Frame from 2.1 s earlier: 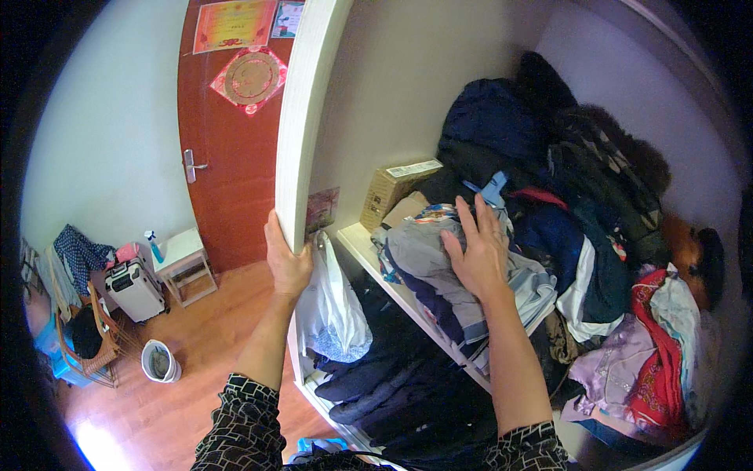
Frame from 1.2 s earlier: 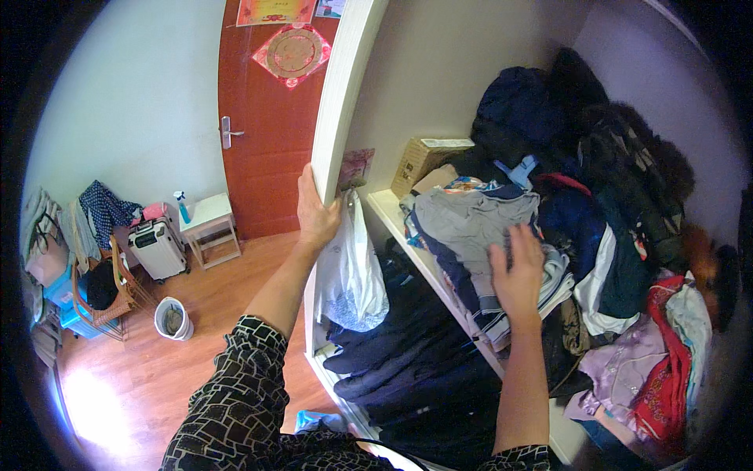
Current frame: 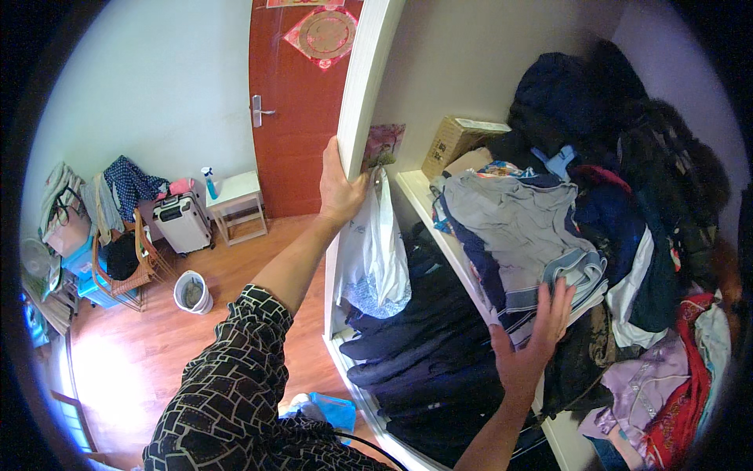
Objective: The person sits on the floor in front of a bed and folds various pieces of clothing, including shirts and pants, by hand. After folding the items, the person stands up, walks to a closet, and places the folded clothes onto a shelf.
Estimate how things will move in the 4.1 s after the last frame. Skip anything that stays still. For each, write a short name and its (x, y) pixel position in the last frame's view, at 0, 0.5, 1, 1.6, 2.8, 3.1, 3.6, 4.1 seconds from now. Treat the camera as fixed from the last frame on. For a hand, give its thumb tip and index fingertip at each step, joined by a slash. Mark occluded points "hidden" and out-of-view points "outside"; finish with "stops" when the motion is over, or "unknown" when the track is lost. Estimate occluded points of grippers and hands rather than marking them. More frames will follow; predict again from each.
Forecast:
right hand: (493, 321)/(546, 283) (537, 326)/(575, 301) (557, 340)/(583, 318) (566, 210)/(586, 183) (485, 175)/(509, 143) stops

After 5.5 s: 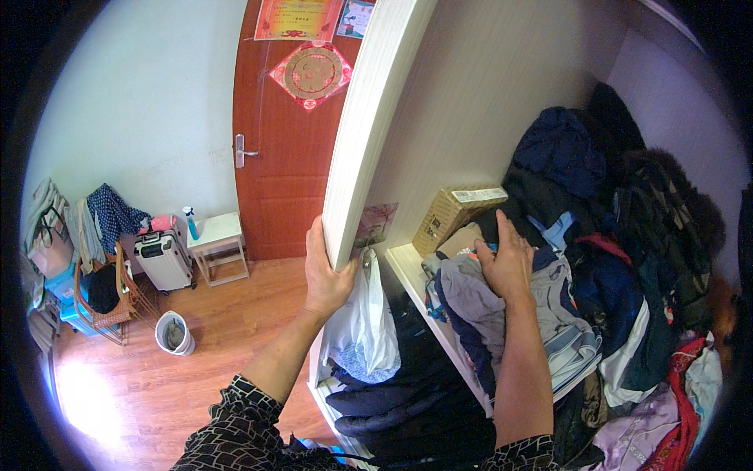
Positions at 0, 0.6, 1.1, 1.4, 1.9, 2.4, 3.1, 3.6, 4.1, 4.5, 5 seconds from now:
small tan cardboard box: (454, 213) (454, 213) (454, 213) (454, 213) (454, 213) (454, 213) (454, 213) (445, 221) stops

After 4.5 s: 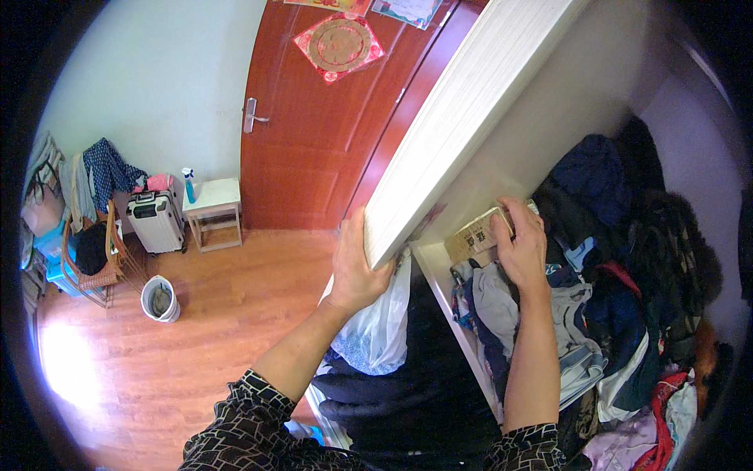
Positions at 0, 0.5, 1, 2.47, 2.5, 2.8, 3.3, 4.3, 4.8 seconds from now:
small tan cardboard box: (482, 233) (485, 232) (487, 233) (506, 224) stops
navy blue garment: (593, 178) (593, 178) (593, 178) (589, 189) (587, 191) (533, 216) (521, 221) (714, 167) (633, 160)
right hand: (499, 217)/(504, 204) (494, 219)/(499, 207) (493, 217)/(497, 204) (570, 223)/(566, 215) (570, 224)/(567, 217) (548, 223)/(558, 200) (526, 210)/(544, 189) (700, 189)/(712, 172) (543, 242)/(542, 225)

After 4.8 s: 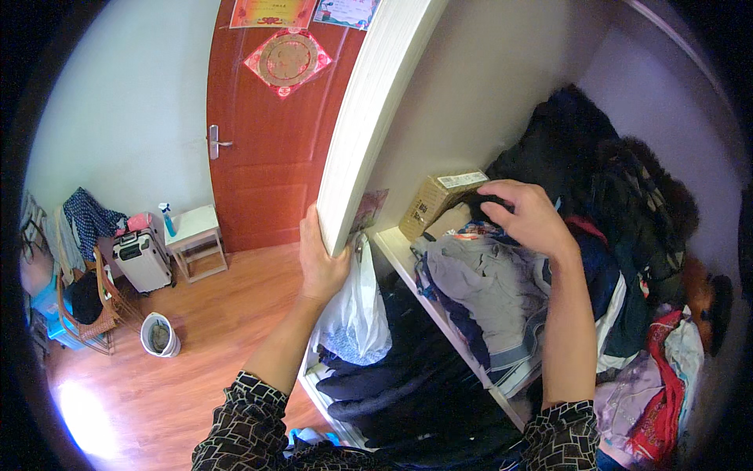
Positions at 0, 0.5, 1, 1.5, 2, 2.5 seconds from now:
left hand: (346, 239)/(314, 201) (349, 240)/(317, 201) (348, 238)/(317, 200) (344, 239)/(315, 201) (345, 239)/(315, 200) (388, 265)/(366, 229)
right hand: (489, 206)/(486, 191) (448, 208)/(441, 176) (449, 216)/(444, 179) (452, 243)/(456, 220) (445, 251)/(445, 231) (450, 251)/(447, 230)

